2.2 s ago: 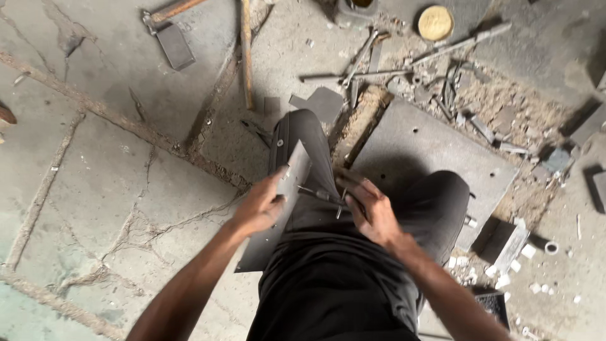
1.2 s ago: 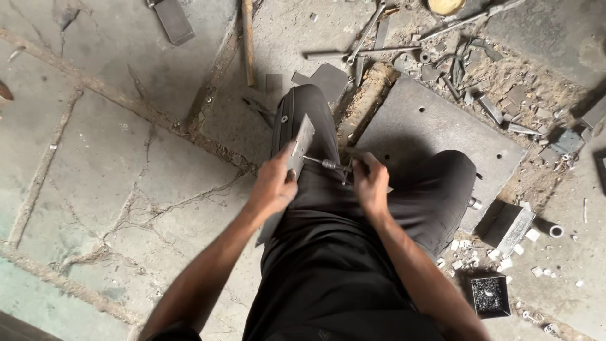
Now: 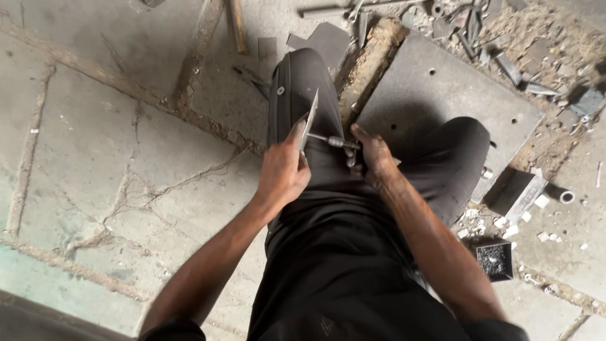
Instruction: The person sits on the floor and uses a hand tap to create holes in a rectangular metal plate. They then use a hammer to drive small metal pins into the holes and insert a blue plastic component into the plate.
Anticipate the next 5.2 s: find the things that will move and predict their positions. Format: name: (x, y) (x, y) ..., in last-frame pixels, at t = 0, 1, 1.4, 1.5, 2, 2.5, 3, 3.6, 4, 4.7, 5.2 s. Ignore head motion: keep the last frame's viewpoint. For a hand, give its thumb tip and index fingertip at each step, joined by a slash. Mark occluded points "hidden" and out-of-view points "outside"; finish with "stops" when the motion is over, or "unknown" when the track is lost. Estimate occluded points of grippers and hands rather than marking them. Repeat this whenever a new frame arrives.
perforated rectangular metal plate: (301, 147) (294, 151) (292, 151) (290, 152) (293, 153) (292, 154) (293, 154) (298, 153) (293, 154) (296, 155) (290, 156)
right hand: (353, 134)/(352, 136) (350, 151)/(361, 138) (356, 138)/(358, 130) (351, 154)/(357, 136) (358, 152)/(362, 135) (355, 150)/(361, 133) (358, 151)/(365, 135) (353, 143)/(358, 147) (353, 149)/(358, 131) (348, 155)/(356, 139) (346, 154)/(355, 140)

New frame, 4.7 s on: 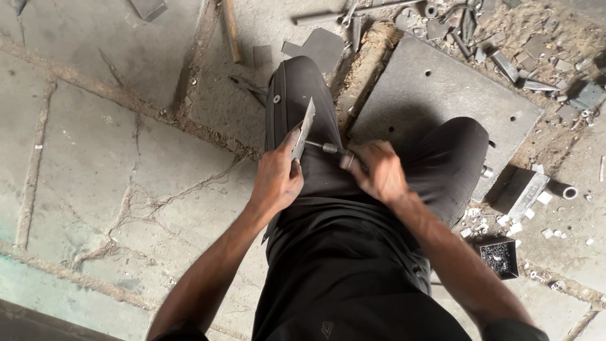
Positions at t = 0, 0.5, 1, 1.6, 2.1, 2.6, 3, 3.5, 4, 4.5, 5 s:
T-handle hand tap: (330, 149) (328, 149) (326, 148) (334, 143) (337, 139) (337, 142) (337, 142) (338, 143) stops
left hand: (295, 163)/(296, 127) (292, 159)/(293, 125) (289, 159)/(288, 128) (299, 152)/(296, 122) stops
right hand: (347, 159)/(355, 142) (345, 159)/(353, 144) (340, 162)/(342, 140) (361, 144)/(344, 149) (355, 150)/(356, 132) (351, 151)/(342, 139) (355, 151)/(342, 149) (360, 151)/(349, 148) (355, 155)/(346, 143) (357, 153)/(350, 142) (362, 154)/(352, 139)

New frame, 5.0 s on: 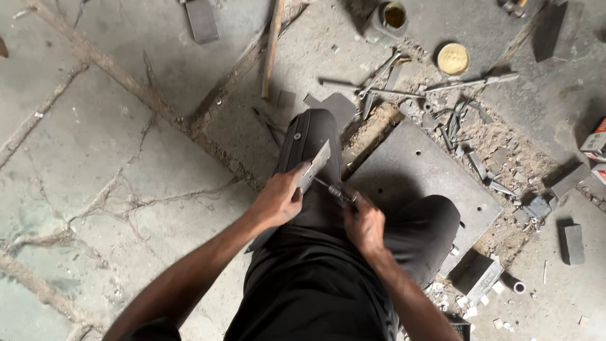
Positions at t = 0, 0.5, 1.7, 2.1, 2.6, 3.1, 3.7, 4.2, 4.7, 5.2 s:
right hand: (350, 206)/(345, 189) (349, 204)/(344, 191) (353, 204)/(349, 195) (351, 205)/(342, 196) (360, 198)/(356, 183) (354, 202)/(360, 190) (353, 206)/(347, 194) (359, 202)/(350, 199) (352, 204)/(345, 195) (353, 214)/(349, 209)

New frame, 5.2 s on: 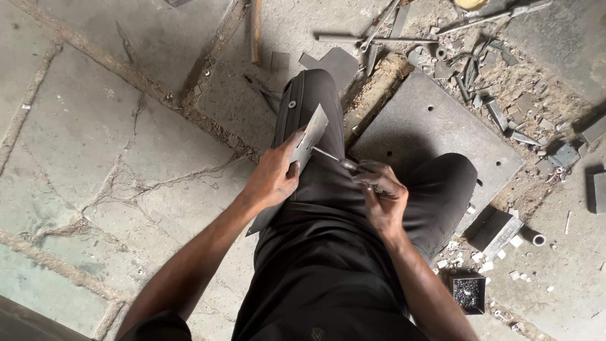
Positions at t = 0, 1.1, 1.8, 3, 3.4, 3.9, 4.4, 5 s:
perforated rectangular metal plate: (294, 165) (294, 166) (287, 170) (287, 174) (285, 170) (291, 176) (288, 167) (310, 172)
T-handle hand tap: (347, 164) (332, 164) (327, 170) (316, 167) (323, 169) (323, 176) (314, 156) (346, 176)
left hand: (298, 163)/(303, 126) (298, 168)/(304, 128) (291, 170)/(301, 134) (285, 171)/(298, 137) (285, 171)/(296, 137) (289, 174)/(299, 139) (295, 167)/(304, 134) (324, 180)/(317, 137)
right hand: (361, 181)/(356, 177) (331, 172)/(332, 151) (333, 175)/(328, 158) (319, 187)/(311, 162) (336, 187)/(331, 157) (329, 182)/(321, 163) (329, 174)/(319, 160) (352, 175)/(339, 166)

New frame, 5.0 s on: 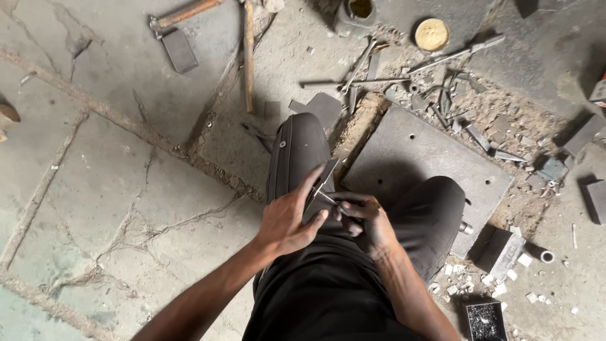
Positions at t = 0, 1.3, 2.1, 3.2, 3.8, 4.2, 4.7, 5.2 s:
perforated rectangular metal plate: (305, 205) (359, 201) (362, 179) (339, 198) (328, 209) (315, 188) (325, 187) (327, 190)
T-handle hand tap: (339, 206) (380, 230) (391, 193) (385, 183) (376, 186) (366, 171) (371, 180) (370, 186)
left hand: (318, 211)/(309, 171) (344, 245)/(359, 189) (351, 217)/(364, 163) (348, 204)/(348, 148) (334, 201)/(341, 159) (329, 193)/(336, 157) (340, 204)/(343, 158) (340, 209)/(338, 150)
right hand: (344, 203)/(332, 196) (382, 212)/(371, 198) (413, 185)/(396, 174) (414, 192)/(410, 172) (396, 204)/(394, 182) (393, 199)/(396, 172) (402, 195)/(390, 181) (399, 179)/(384, 188)

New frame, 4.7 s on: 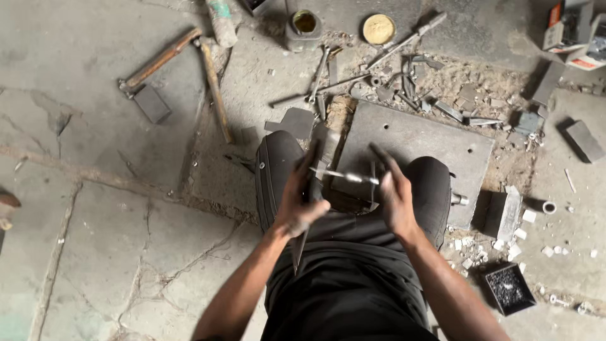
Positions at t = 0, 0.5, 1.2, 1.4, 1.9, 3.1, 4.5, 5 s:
perforated rectangular metal plate: (313, 194) (316, 197) (319, 199) (317, 200) (305, 206) (309, 201) (323, 197) (377, 134)
T-handle hand tap: (353, 177) (357, 183) (360, 186) (359, 187) (347, 181) (349, 174) (368, 183) (422, 145)
left hand: (331, 207)/(324, 163) (332, 211)/(315, 156) (332, 214)/(317, 153) (333, 211)/(319, 157) (325, 208)/(322, 170) (328, 199)/(322, 173) (336, 196)/(330, 152) (382, 157)/(385, 107)
right hand: (383, 184)/(372, 173) (380, 169)/(371, 181) (376, 181)/(379, 177) (387, 174)/(374, 182) (376, 199)/(380, 176) (376, 184)/(377, 167) (374, 193)/(364, 184) (437, 153)/(416, 138)

